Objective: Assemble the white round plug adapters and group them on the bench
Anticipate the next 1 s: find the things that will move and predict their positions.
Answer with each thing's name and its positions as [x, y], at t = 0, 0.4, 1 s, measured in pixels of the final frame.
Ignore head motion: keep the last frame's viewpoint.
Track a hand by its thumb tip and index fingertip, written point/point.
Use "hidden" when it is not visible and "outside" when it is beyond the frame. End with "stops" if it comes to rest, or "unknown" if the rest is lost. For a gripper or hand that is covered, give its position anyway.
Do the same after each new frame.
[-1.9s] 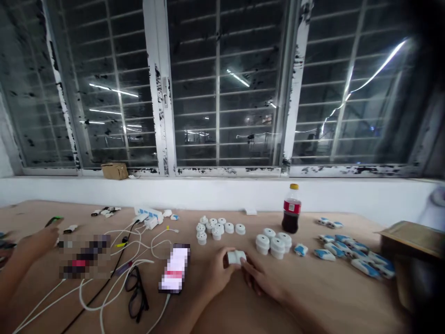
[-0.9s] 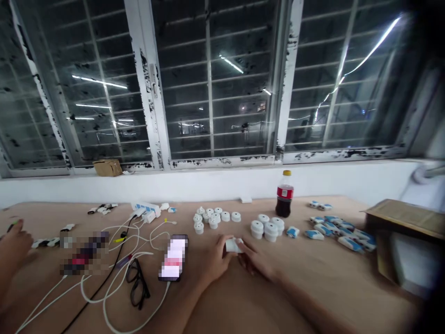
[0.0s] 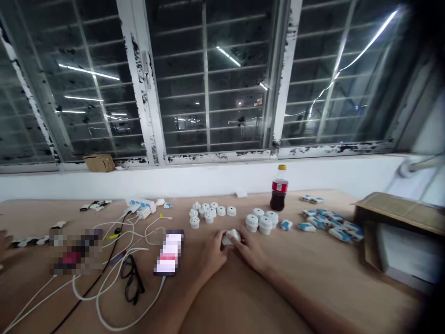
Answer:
white round plug adapter: [232, 238] [242, 223] [241, 212]
left hand: [228, 245]/[229, 233] [220, 241]/[224, 231] [217, 229]/[215, 213]
right hand: [229, 233]/[233, 239] [238, 229]/[233, 227] [231, 223]/[232, 213]

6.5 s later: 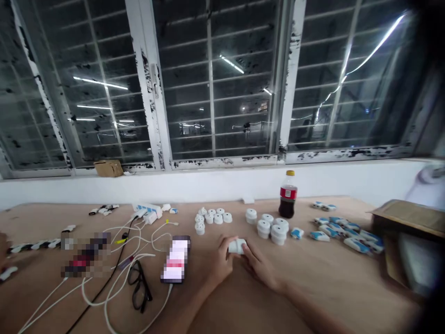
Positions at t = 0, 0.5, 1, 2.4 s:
white round plug adapter: [237, 246] [246, 232] hidden [252, 223]
white round plug adapter: [227, 217] [227, 217] [227, 217] [234, 242]
left hand: [231, 255]/[238, 239] [224, 244]/[220, 224] [209, 235]/[205, 223] [233, 250]/[232, 235]

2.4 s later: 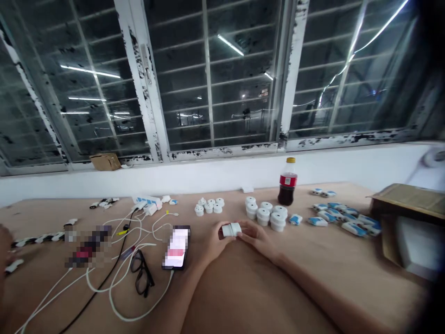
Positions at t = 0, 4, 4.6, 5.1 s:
white round plug adapter: [233, 229] [234, 236] [250, 223] [258, 221]
left hand: [232, 237]/[231, 223] [233, 236]/[231, 232] [230, 237]/[232, 227] [211, 218]/[208, 205]
right hand: [237, 232]/[234, 224] [233, 229]/[240, 247] [251, 230]/[247, 219] [226, 228]/[220, 220]

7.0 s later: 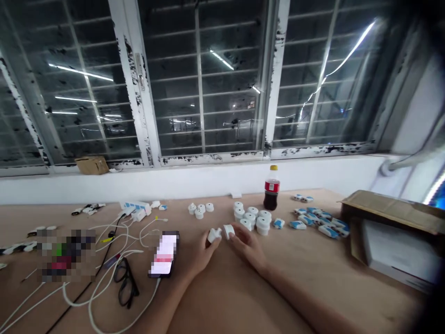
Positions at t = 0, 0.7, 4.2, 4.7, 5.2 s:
white round plug adapter: [229, 231] [222, 237] [227, 256] [224, 252] [232, 240]
left hand: [219, 237]/[219, 234] [221, 246]/[220, 232] [228, 255]/[225, 250] [227, 253]/[225, 248] [226, 250]/[228, 237]
right hand: [230, 232]/[228, 225] [226, 241]/[223, 232] [226, 234]/[233, 263] unknown

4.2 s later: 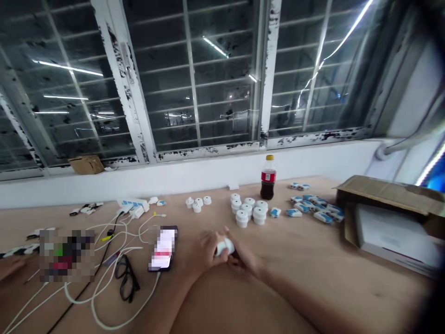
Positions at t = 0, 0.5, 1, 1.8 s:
white round plug adapter: [225, 247] [221, 243] [229, 231] [239, 216]
left hand: [225, 246]/[222, 241] [224, 244]/[221, 239] [224, 241]/[225, 229] [200, 215]/[202, 204]

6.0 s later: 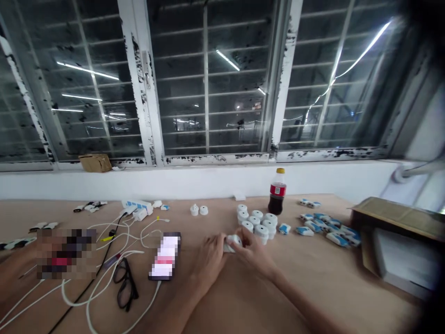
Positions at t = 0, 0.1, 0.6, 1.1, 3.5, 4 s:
white round plug adapter: [232, 243] [233, 243] [236, 226] stops
white round plug adapter: [204, 210] [204, 210] [204, 210] [201, 210] [231, 238] [231, 243]
white plug adapter half: [195, 210] [195, 210] [195, 210] [195, 208] [226, 240] [226, 244]
left hand: [229, 250]/[229, 242] [229, 253]/[229, 242] [209, 239]/[207, 227] [197, 211]/[191, 205] [225, 247]/[229, 232] [223, 248]/[230, 233]
right hand: [228, 238]/[237, 242] [227, 242]/[233, 240] [235, 243]/[225, 240] [207, 216]/[201, 207] [232, 239]/[229, 236] [232, 240]/[227, 240]

